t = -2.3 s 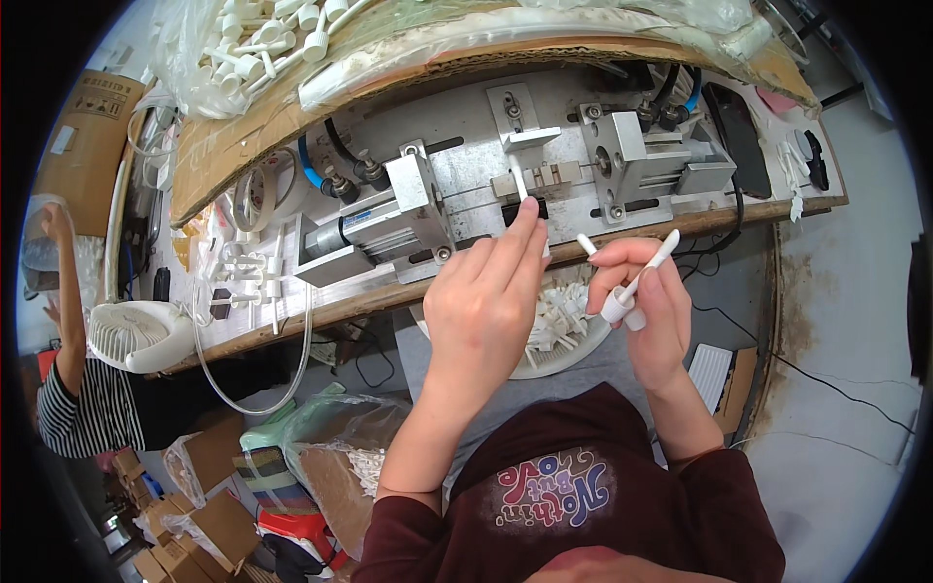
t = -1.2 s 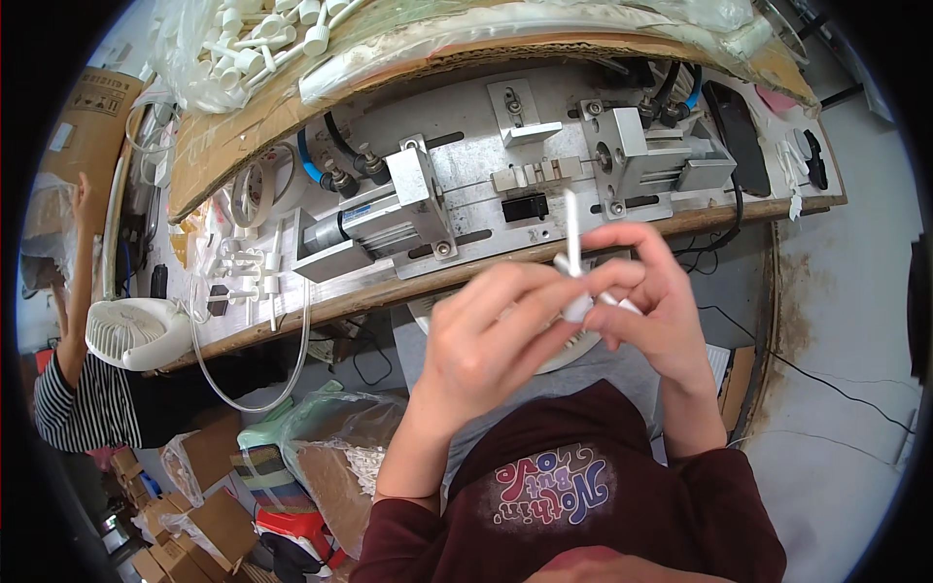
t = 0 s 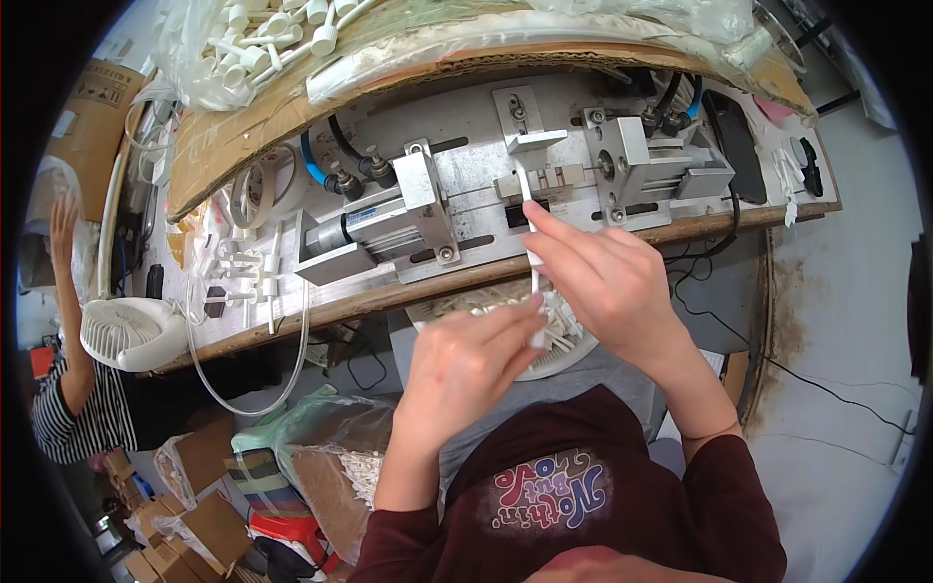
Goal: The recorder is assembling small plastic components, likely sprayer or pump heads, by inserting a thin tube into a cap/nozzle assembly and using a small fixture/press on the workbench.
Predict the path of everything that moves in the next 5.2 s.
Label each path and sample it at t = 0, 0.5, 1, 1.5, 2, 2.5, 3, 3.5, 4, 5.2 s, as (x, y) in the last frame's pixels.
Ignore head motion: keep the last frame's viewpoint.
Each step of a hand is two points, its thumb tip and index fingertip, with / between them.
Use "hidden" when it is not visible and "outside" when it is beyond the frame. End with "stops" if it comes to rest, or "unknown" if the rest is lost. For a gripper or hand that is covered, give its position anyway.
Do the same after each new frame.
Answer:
left hand: (533, 349)/(537, 320) (531, 368)/(531, 340) (501, 404)/(494, 375) (523, 384)/(514, 355) (528, 373)/(524, 342) (540, 365)/(536, 361) (537, 366)/(533, 360) (533, 384)/(529, 377) (523, 381)/(524, 369) (525, 384)/(524, 375)
right hand: (555, 273)/(545, 239) (549, 259)/(541, 238) (543, 351)/(538, 334) (562, 456)/(548, 436) outside (725, 508)/(635, 539) (728, 531)/(638, 563) (591, 496)/(557, 472) (526, 489)/(508, 469) (520, 501)/(501, 477)

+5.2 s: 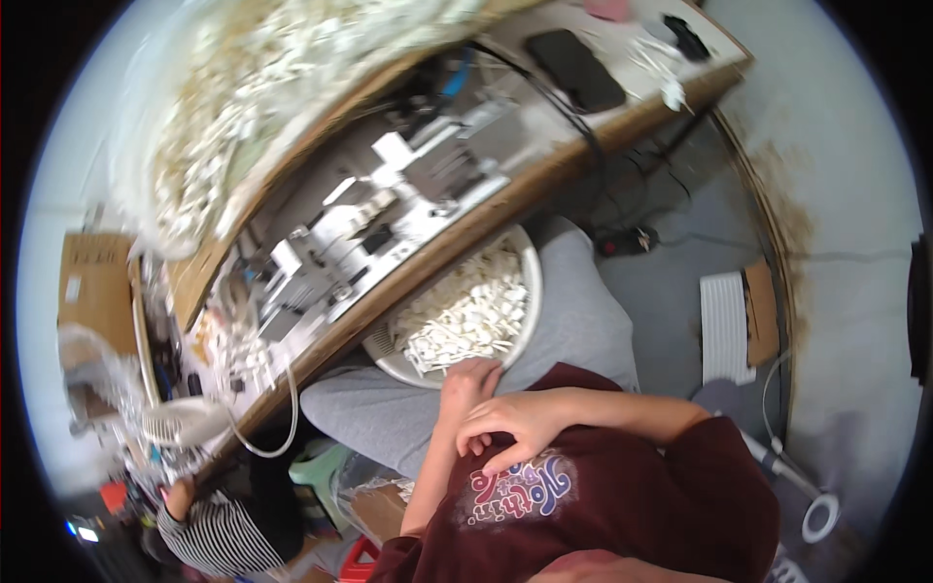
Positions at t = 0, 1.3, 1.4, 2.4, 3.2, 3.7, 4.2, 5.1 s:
white plastic cap with stem: hidden (271, 125) (270, 127) (304, 300) (359, 252) (355, 224) (364, 242) hidden
white plastic cap with stem: hidden hidden hidden (330, 301) (410, 254) (420, 268) (418, 269) (355, 227)
white plastic cap with stem: hidden hidden hidden (377, 304) (456, 275) (464, 290) (455, 290) (454, 281)
white plastic cap with stem: hidden hidden hidden (325, 244) (428, 219) (436, 226) (430, 221) (424, 222)
left hand: (498, 372)/(495, 365) (486, 366)/(484, 347) (487, 366)/(485, 346) (294, 320)/(320, 270) (403, 281)/(377, 247) (402, 265)/(388, 243) (418, 293)/(400, 258) (402, 264)/(386, 243)
right hand: (490, 474)/(470, 456) (277, 122)/(270, 118) (277, 123)/(272, 119) (387, 282)/(359, 277) (455, 258)/(438, 248) (464, 271)/(443, 260) (456, 269)/(438, 255) (451, 262)/(431, 248)

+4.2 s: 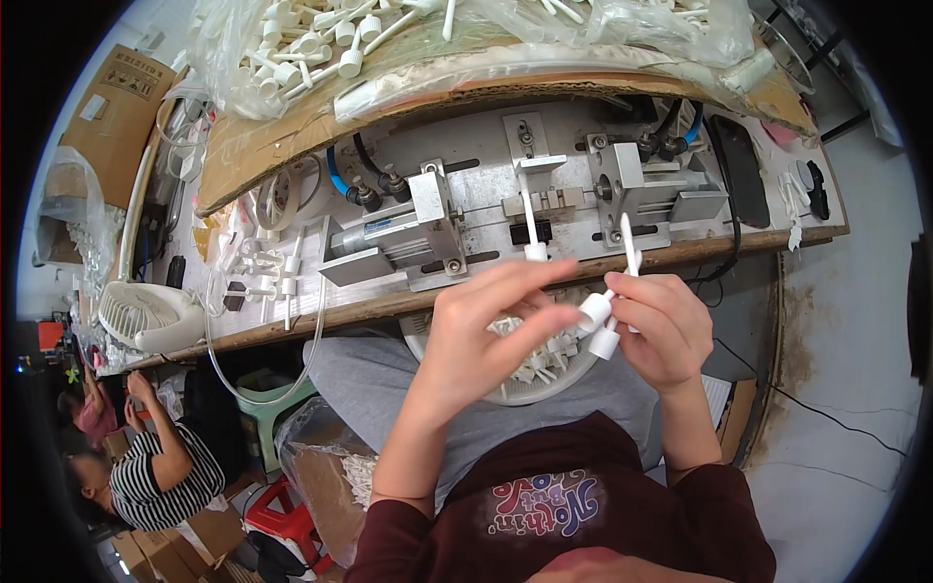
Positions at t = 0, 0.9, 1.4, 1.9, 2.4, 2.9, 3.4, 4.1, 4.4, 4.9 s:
white plastic cap with stem: (602, 303) (527, 205) (525, 251) hidden hidden hidden hidden hidden hidden hidden
white plastic cap with stem: (608, 335) (610, 325) (579, 283) (529, 201) (529, 210) hidden hidden hidden hidden hidden
white plastic cap with stem: (631, 258) (623, 254) (617, 243) (637, 273) (581, 250) (525, 198) (518, 248) hidden hidden hidden
left hand: (569, 319)/(571, 274) (541, 269)/(541, 240) (572, 340)/(576, 294) (535, 268)/(538, 242) (536, 278)/(543, 251) (533, 388)/(540, 370) (545, 386)/(545, 336) (536, 365)/(537, 327) stops
right hand: (609, 310)/(617, 295) (607, 300)/(612, 283) (594, 294)/(601, 266) (597, 307)/(627, 276) (576, 295)/(583, 258) (545, 272)/(545, 253) (454, 135)/(466, 103) (368, 39)/outside (442, 21)/outside outside

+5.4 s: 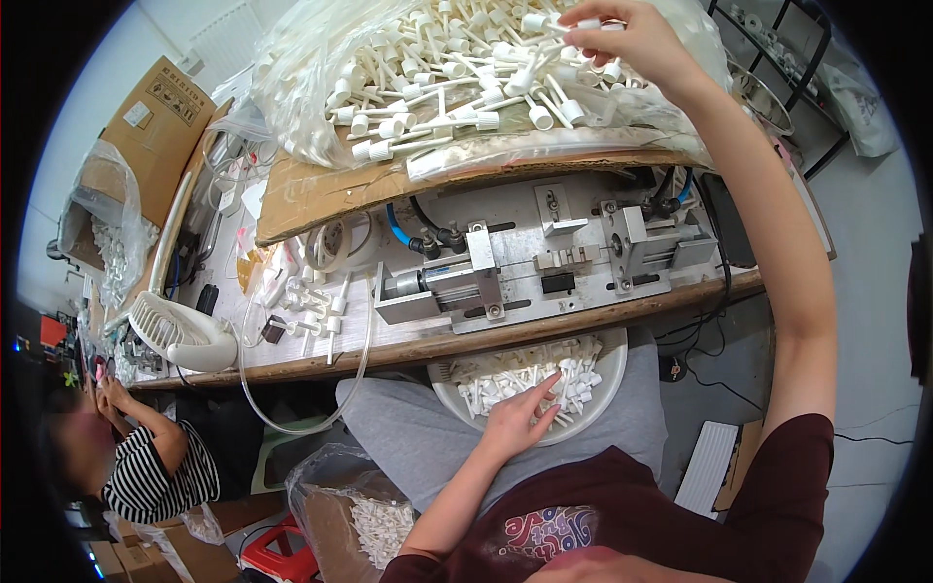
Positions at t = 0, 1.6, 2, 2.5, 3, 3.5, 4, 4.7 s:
white plastic cap with stem: hidden (595, 317) (586, 322) (583, 314) (554, 260) (559, 270) hidden hidden
white plastic cap with stem: hidden (602, 304) (603, 299) (626, 298) (634, 306) (632, 311) (573, 296) (556, 266)
white plastic cap with stem: (551, 25) (570, 377) (590, 380) (574, 390) (562, 347) (572, 362) (570, 377) (556, 331)
left hand: (557, 410)/(557, 374) (590, 372)/(580, 347) (599, 372)/(599, 344) (580, 360)/(586, 325) (552, 317)/(561, 290) (570, 322)/(577, 293) (578, 341)/(580, 308) (573, 313)/(564, 294)
right hand: (567, 37)/(568, 30) (620, 320)/(608, 294) (607, 324)/(605, 305) (622, 315)/(623, 287) (622, 329)/(630, 289) (619, 332)/(634, 292) (596, 345)/(609, 325) (628, 353)/(634, 339)

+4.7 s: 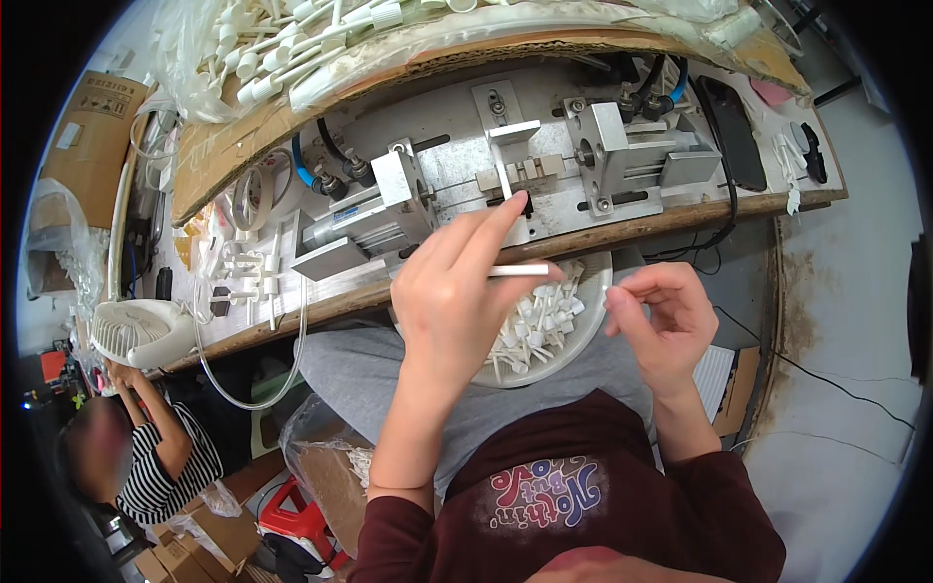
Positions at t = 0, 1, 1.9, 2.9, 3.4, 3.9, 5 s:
white plastic cap with stem: (510, 271) (531, 288) (505, 173) (505, 174) hidden hidden hidden
white plastic cap with stem: hidden hidden hidden hidden outside (528, 253) (507, 178)
white plastic cap with stem: hidden hidden hidden hidden hidden (475, 249) (464, 304)
white plastic cap with stem: hidden hidden hidden hidden hidden (472, 220) (448, 296)
left hand: (532, 247)/(518, 223) (519, 295)/(529, 284) (522, 244)/(522, 215) (527, 251)/(523, 221) (465, 278)/(484, 160) (468, 240)/(516, 219) (423, 296)/(480, 299)
right hand: (609, 295)/(616, 278) (565, 274)/(576, 260) outside outside (480, 33)/outside (519, 306)/(500, 252) (533, 241)/(517, 216)

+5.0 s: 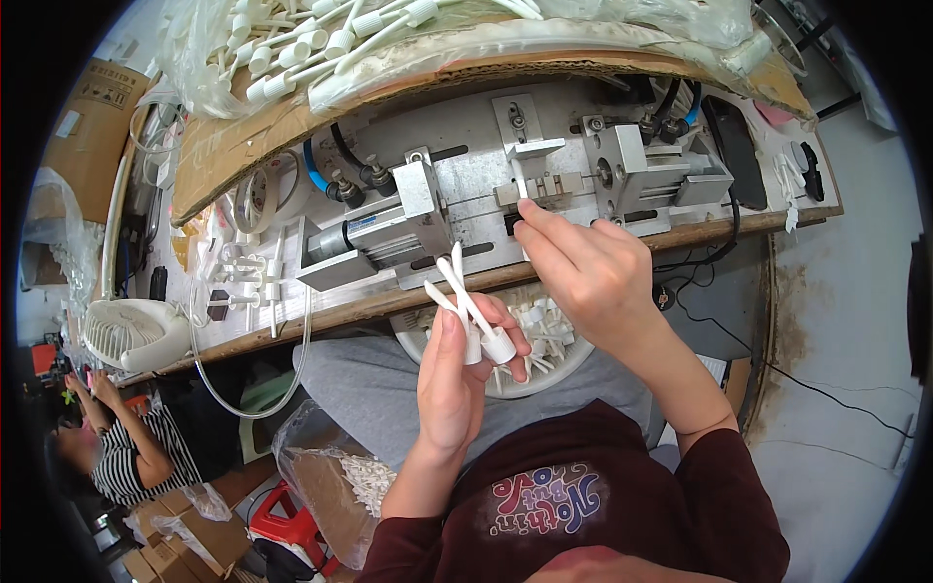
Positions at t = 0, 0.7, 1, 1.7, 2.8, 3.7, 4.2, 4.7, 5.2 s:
white plastic cap with stem: (522, 192) (522, 251) hidden hidden hidden hidden hidden hidden hidden
white plastic cap with stem: (480, 319) (504, 298) (524, 205) (526, 233) hidden hidden hidden hidden hidden
white plastic cap with stem: (464, 310) (482, 299) (468, 295) (496, 299) (527, 219) hidden hidden hidden hidden
white plastic cap with stem: (448, 305) (463, 288) (455, 298) (485, 298) (487, 272) (520, 178) (519, 180) hidden hidden
white plastic cap with stem: hidden hidden hidden hidden hidden hidden hidden (508, 246) (567, 263)
bunch of white plastic caps with stems: hidden hidden hidden hidden hidden outside outside (556, 242) (589, 223)
left hand: (437, 310)/(493, 313) (467, 299)/(504, 299) (461, 302)/(495, 313) (464, 310)/(518, 273) (497, 325)/(482, 283) (537, 263)/(537, 231) (538, 263)/(537, 234) (551, 312)/(513, 231) (544, 315)/(545, 265)
right hand: (546, 256)/(531, 231) (539, 351)/(533, 317) (550, 272)/(545, 245) (515, 360)/(504, 330) (529, 131)/(537, 89) outside outside (553, 250)/(549, 207) (562, 250)/(551, 250)

